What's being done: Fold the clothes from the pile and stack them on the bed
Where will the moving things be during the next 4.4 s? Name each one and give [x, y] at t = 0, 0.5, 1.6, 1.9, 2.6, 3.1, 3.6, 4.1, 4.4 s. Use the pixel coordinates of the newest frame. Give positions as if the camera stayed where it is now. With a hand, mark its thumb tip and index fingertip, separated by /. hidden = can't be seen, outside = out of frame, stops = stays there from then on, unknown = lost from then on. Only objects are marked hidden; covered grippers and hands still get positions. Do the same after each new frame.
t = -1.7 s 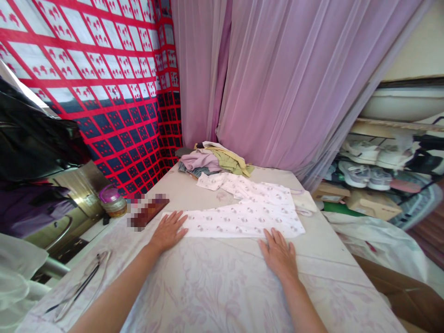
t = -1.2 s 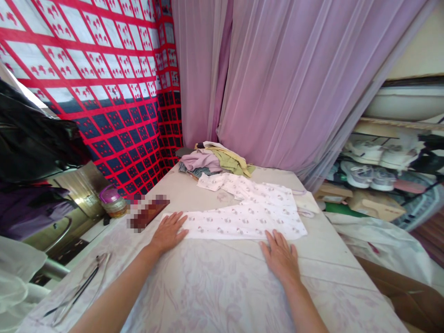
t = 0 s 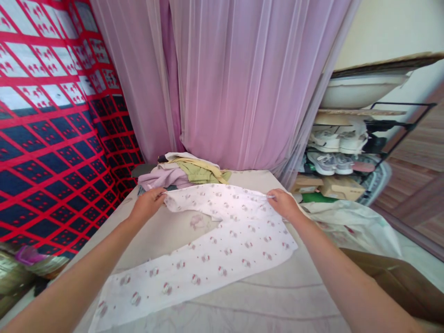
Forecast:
white patterned pants: [229, 231] [212, 254] [221, 259] [234, 271] [232, 273] [231, 274] [230, 277] [224, 265] [219, 261]
left hand: [164, 196]/[167, 195] [137, 274]/[141, 269] [135, 276]/[132, 272] [146, 274]/[149, 268] [142, 282]/[141, 256] [134, 280]/[139, 262] [138, 279]/[139, 267] [128, 262]/[136, 252] [154, 253]/[163, 239]
right hand: [270, 199]/[265, 198] [289, 241]/[282, 238] [299, 235]/[303, 240] unknown

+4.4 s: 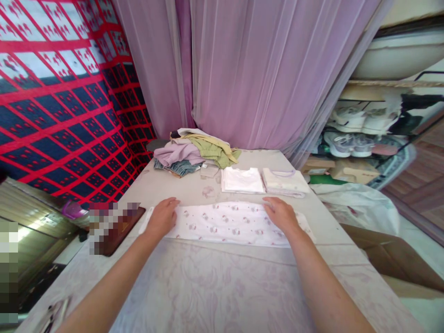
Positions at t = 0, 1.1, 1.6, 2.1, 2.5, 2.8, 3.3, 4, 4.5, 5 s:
white patterned pants: [228, 223] [227, 223] [228, 221] [226, 222] [229, 217] [232, 218] [236, 218] [231, 230] [227, 230] [226, 228]
left hand: [172, 214]/[179, 204] [205, 241]/[207, 239] [202, 243]/[203, 238] [185, 241]/[189, 237] [177, 238]/[179, 228] [158, 232]/[162, 226] [143, 218]/[143, 216] [178, 218]/[179, 211] [187, 226]/[187, 212] [187, 226]/[183, 211]
right hand: [266, 206]/[264, 201] [299, 220]/[305, 219] [303, 227]/[302, 221] [305, 235]/[300, 233] [325, 211]/[316, 207] [326, 211]/[318, 205] [337, 217]/[334, 201] [257, 219]/[250, 211] [225, 226]/[222, 212] [227, 227]/[226, 213]

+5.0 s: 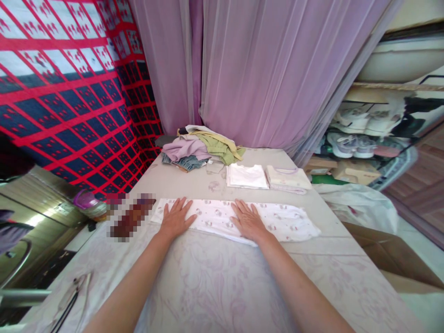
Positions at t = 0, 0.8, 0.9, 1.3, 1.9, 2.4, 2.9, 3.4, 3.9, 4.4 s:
left hand: [194, 216]/[190, 203] [162, 203]/[164, 197] [162, 201]/[165, 197] [163, 201]/[165, 199] [163, 200]/[164, 201] [164, 200]/[163, 201] [180, 207]/[180, 198] [214, 233]/[216, 222] [242, 226]/[242, 227] [236, 224]/[240, 226]
right hand: [232, 217]/[231, 205] [280, 213]/[276, 207] [291, 208]/[289, 201] [296, 208]/[294, 207] [300, 207]/[299, 209] [304, 208]/[303, 210] [274, 208]/[269, 199] [263, 230]/[256, 226] [264, 232]/[258, 230] [258, 239]/[247, 236]

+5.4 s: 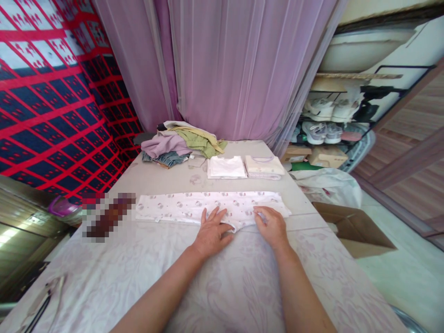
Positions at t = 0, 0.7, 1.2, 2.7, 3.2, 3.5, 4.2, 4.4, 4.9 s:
left hand: [231, 238]/[233, 231] [235, 237]/[234, 234] [235, 237]/[232, 239] [219, 230]/[222, 226] [218, 228]/[220, 226] [218, 230]/[219, 228] [222, 237]/[227, 227] [222, 237]/[226, 227] [181, 221]/[182, 210]
right hand: [258, 214]/[253, 213] [281, 211]/[287, 207] [283, 211]/[288, 203] [236, 231]/[232, 231] [236, 230]/[230, 224] [239, 232]/[231, 231] [235, 235]/[232, 239] [235, 237]/[233, 240] [239, 227]/[235, 227]

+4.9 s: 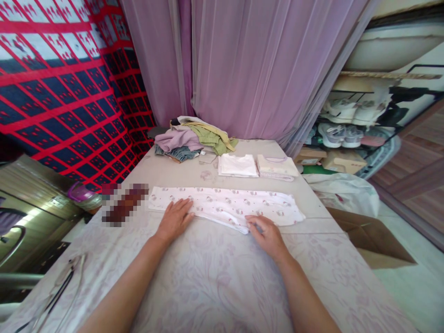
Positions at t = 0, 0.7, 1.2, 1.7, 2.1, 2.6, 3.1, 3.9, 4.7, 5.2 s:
left hand: [192, 214]/[193, 204] [153, 201]/[150, 201] [152, 201]/[149, 197] [144, 205]/[146, 201] [146, 206]/[147, 201] [217, 223]/[220, 217] [243, 227]/[242, 228] [178, 203]/[179, 197] unknown
right hand: [250, 225]/[245, 225] [281, 200]/[282, 194] [279, 193]/[275, 193] [241, 225]/[238, 229] [243, 225]/[242, 230] [246, 192]/[243, 189] [247, 189]/[245, 191] [242, 201]/[241, 192] [296, 202]/[298, 200] [235, 217]/[234, 201]

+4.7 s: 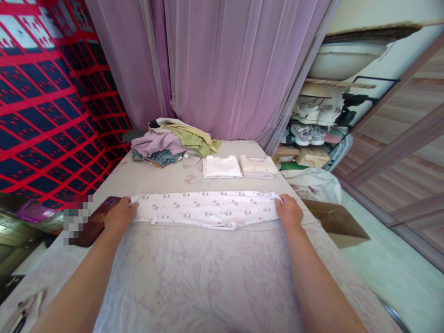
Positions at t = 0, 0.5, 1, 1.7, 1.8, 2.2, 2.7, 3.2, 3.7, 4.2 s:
right hand: [278, 199]/[279, 197] [223, 220]/[221, 203] [230, 209]/[229, 197] [235, 203]/[235, 193] [244, 201]/[245, 192] [253, 202]/[254, 194] [253, 202]/[254, 194] [252, 202]/[254, 194] [247, 202]/[248, 194] [217, 205]/[217, 195]

